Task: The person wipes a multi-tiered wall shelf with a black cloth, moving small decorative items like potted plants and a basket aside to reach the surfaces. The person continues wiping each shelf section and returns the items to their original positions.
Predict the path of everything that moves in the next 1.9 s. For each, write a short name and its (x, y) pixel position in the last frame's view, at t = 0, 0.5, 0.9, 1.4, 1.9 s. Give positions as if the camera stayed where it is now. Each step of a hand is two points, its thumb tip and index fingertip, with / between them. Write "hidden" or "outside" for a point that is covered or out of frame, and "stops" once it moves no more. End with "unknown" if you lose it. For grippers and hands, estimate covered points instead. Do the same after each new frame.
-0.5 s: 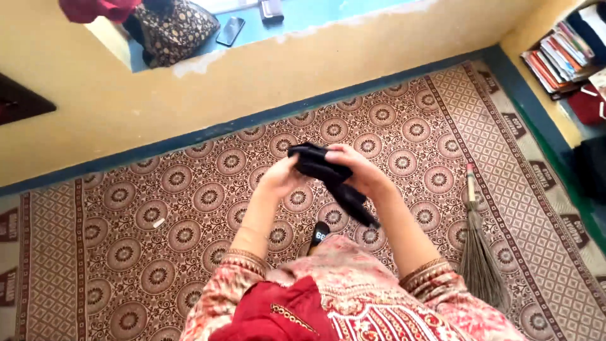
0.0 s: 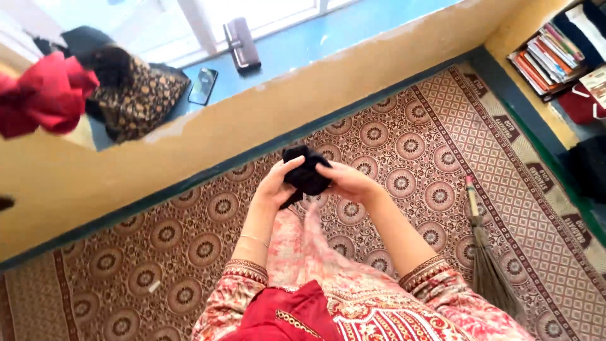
black cloth: (306, 171) (319, 142) (301, 132) (214, 132) (137, 213)
left hand: (304, 157)/(304, 154) (296, 124)/(301, 125) (291, 111)/(295, 109) (210, 135)/(213, 135) (137, 211)/(156, 211)
right hand: (317, 166)/(311, 164) (332, 131)/(326, 132) (307, 137)/(304, 131) (217, 137)/(221, 125) (127, 213)/(121, 201)

